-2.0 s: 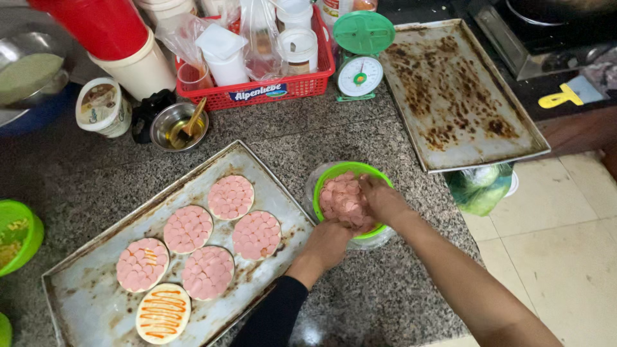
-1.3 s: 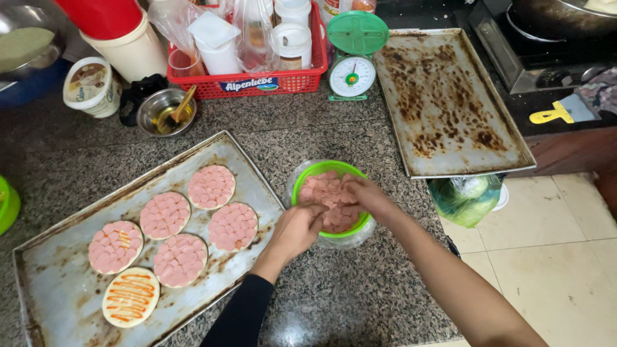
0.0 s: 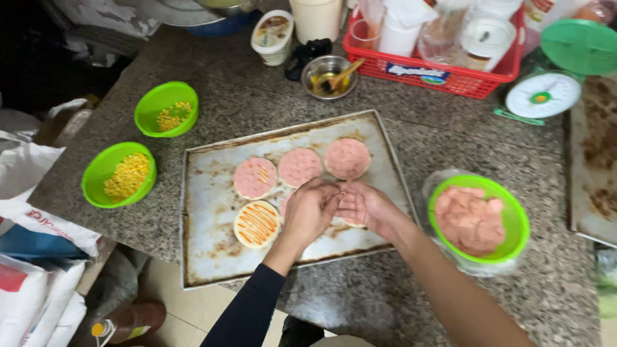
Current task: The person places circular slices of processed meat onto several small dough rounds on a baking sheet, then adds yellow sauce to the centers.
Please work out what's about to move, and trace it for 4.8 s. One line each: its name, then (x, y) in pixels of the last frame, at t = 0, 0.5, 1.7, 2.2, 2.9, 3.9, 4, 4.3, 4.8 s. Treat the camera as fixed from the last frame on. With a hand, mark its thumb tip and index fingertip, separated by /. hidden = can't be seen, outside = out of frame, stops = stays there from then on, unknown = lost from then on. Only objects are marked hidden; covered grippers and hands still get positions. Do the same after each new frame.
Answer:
handful of pink meat slices: (345, 200) (289, 186) (291, 180) (276, 173) (279, 176) (295, 174) (295, 174) (291, 174) (275, 182)
left hand: (338, 195)/(338, 191) (274, 182)/(273, 183) (259, 161)/(255, 164) (264, 166)/(260, 162) (264, 177)/(266, 174) (258, 165)/(255, 169) (258, 164)/(255, 167) (258, 165)/(255, 166) (261, 175)/(262, 177)
right hand: (349, 179)/(333, 187) (288, 183)/(285, 183) (285, 177)/(285, 171) (270, 175)/(270, 162) (276, 174)/(275, 171) (294, 171)/(291, 174) (294, 171)/(291, 174) (289, 170)/(285, 169) (275, 180)/(273, 180)

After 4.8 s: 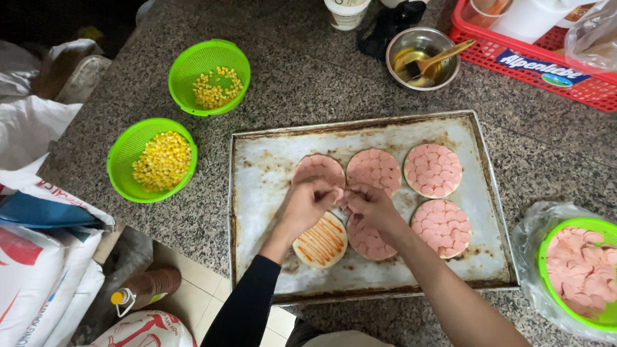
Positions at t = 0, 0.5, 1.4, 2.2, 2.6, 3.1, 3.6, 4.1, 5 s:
handful of pink meat slices: (346, 198) (362, 203) (344, 214) (341, 225) (341, 228) (356, 217) (356, 218) (349, 223) (342, 225)
left hand: (338, 194)/(336, 195) (330, 188)/(325, 190) (337, 220)/(339, 211) (333, 234)/(334, 221) (330, 235)/(332, 225) (303, 217)/(300, 219) (318, 218)/(311, 218) (319, 216)/(313, 212) (329, 231)/(334, 217)
right hand: (348, 196)/(343, 193) (360, 202)/(354, 190) (352, 198)/(338, 195) (346, 212)/(336, 208) (340, 216)/(336, 207) (360, 205)/(353, 201) (359, 212)/(353, 205) (352, 215)/(347, 210) (342, 216)/(336, 213)

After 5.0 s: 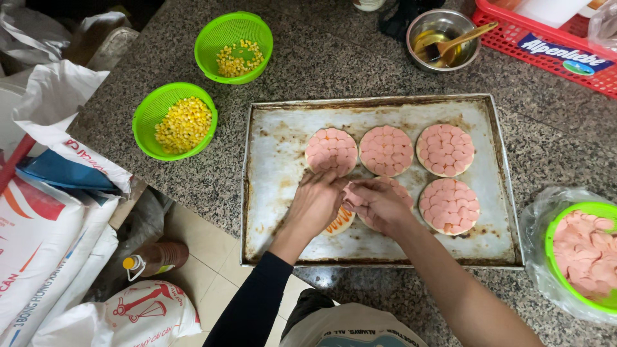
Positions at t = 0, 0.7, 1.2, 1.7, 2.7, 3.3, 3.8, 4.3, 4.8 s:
handful of pink meat slices: (353, 195) (362, 192) (367, 194) (362, 190) (356, 198) (362, 203) (355, 202) (351, 207) (357, 210)
left hand: (341, 194)/(346, 181) (314, 186)/(311, 191) (333, 187)/(327, 194) (334, 190)/(327, 197) (313, 195)/(312, 195) (329, 203)/(322, 204) (334, 200)/(335, 194) (342, 211)/(342, 206) (328, 222)/(327, 220)
right hand: (354, 185)/(348, 184) (361, 179)/(357, 182) (367, 178)/(363, 184) (364, 186)/(359, 183) (356, 194)/(353, 187) (360, 192)/(358, 193) (361, 193)/(358, 190) (350, 195)/(343, 195) (359, 203)/(356, 196)

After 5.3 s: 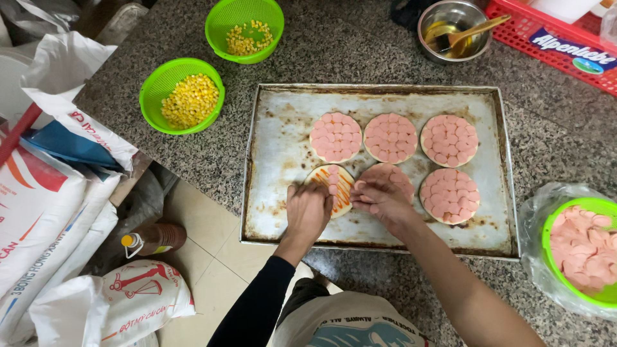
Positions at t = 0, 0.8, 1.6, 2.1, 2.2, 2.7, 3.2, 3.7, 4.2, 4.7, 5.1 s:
handful of pink meat slices: (361, 193) (347, 198) (348, 200) (358, 195) (357, 195) (356, 197) (359, 193) (362, 195) (356, 194) (346, 185) (356, 179)
left hand: (332, 198)/(326, 199) (334, 196)/(335, 188) (331, 197)/(331, 191) (330, 211)/(326, 213) (328, 209)/(323, 212) (338, 204)/(339, 196) (330, 199)/(336, 199) (330, 204)/(328, 205) (327, 188)/(323, 187) (329, 175)/(326, 175) (324, 166)/(323, 167)
right hand: (361, 184)/(360, 180) (349, 188)/(341, 190) (350, 186)/(344, 188) (360, 182)/(354, 185) (359, 183)/(355, 185) (356, 182)/(346, 186) (362, 179)/(353, 181) (363, 182)/(358, 182) (355, 182)/(351, 186) (346, 177)/(342, 176) (359, 174)/(355, 170)

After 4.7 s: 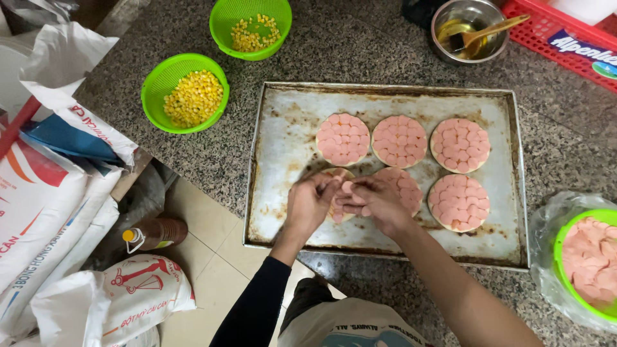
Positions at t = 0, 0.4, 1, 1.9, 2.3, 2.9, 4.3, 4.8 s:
handful of pink meat slices: (352, 193) (362, 186) (360, 187) (357, 187) (361, 187) (354, 191) stops
left hand: (335, 183)/(332, 183) (330, 173)/(328, 174) (330, 170)/(322, 169) (316, 174)/(314, 177) (319, 176)/(317, 180) (331, 176)/(328, 176) (313, 188)/(307, 193) (344, 204)/(347, 197)
right hand: (352, 184)/(347, 183) (366, 181)/(361, 176) (364, 181)/(358, 178) (362, 177)/(355, 178) (361, 178)/(356, 179) (354, 177)/(344, 182) (355, 183)/(344, 176) (349, 178)/(345, 170)

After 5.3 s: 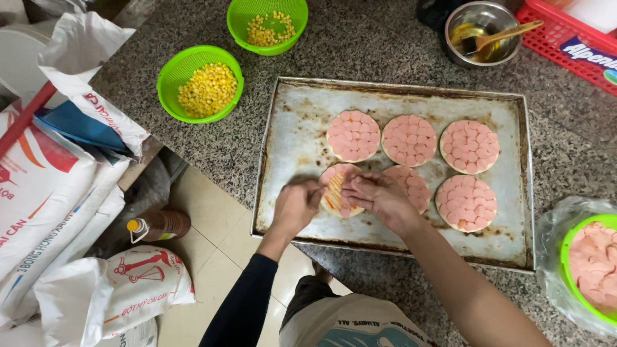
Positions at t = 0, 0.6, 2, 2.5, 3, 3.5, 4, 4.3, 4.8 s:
left hand: (324, 190)/(322, 187) (324, 191)/(315, 195) (325, 198)/(319, 202) (322, 195)/(316, 204) (338, 201)/(339, 192) (335, 203)/(335, 199) (335, 208)/(331, 209) (333, 205)/(325, 211) (315, 194)/(310, 199)
right hand: (357, 179)/(351, 178) (360, 180)/(351, 181) (355, 186)/(349, 183) (353, 189)/(345, 189) (357, 183)/(347, 195) (349, 191)/(345, 186) (365, 187)/(362, 179) (369, 184)/(360, 182) (362, 186)/(357, 183)

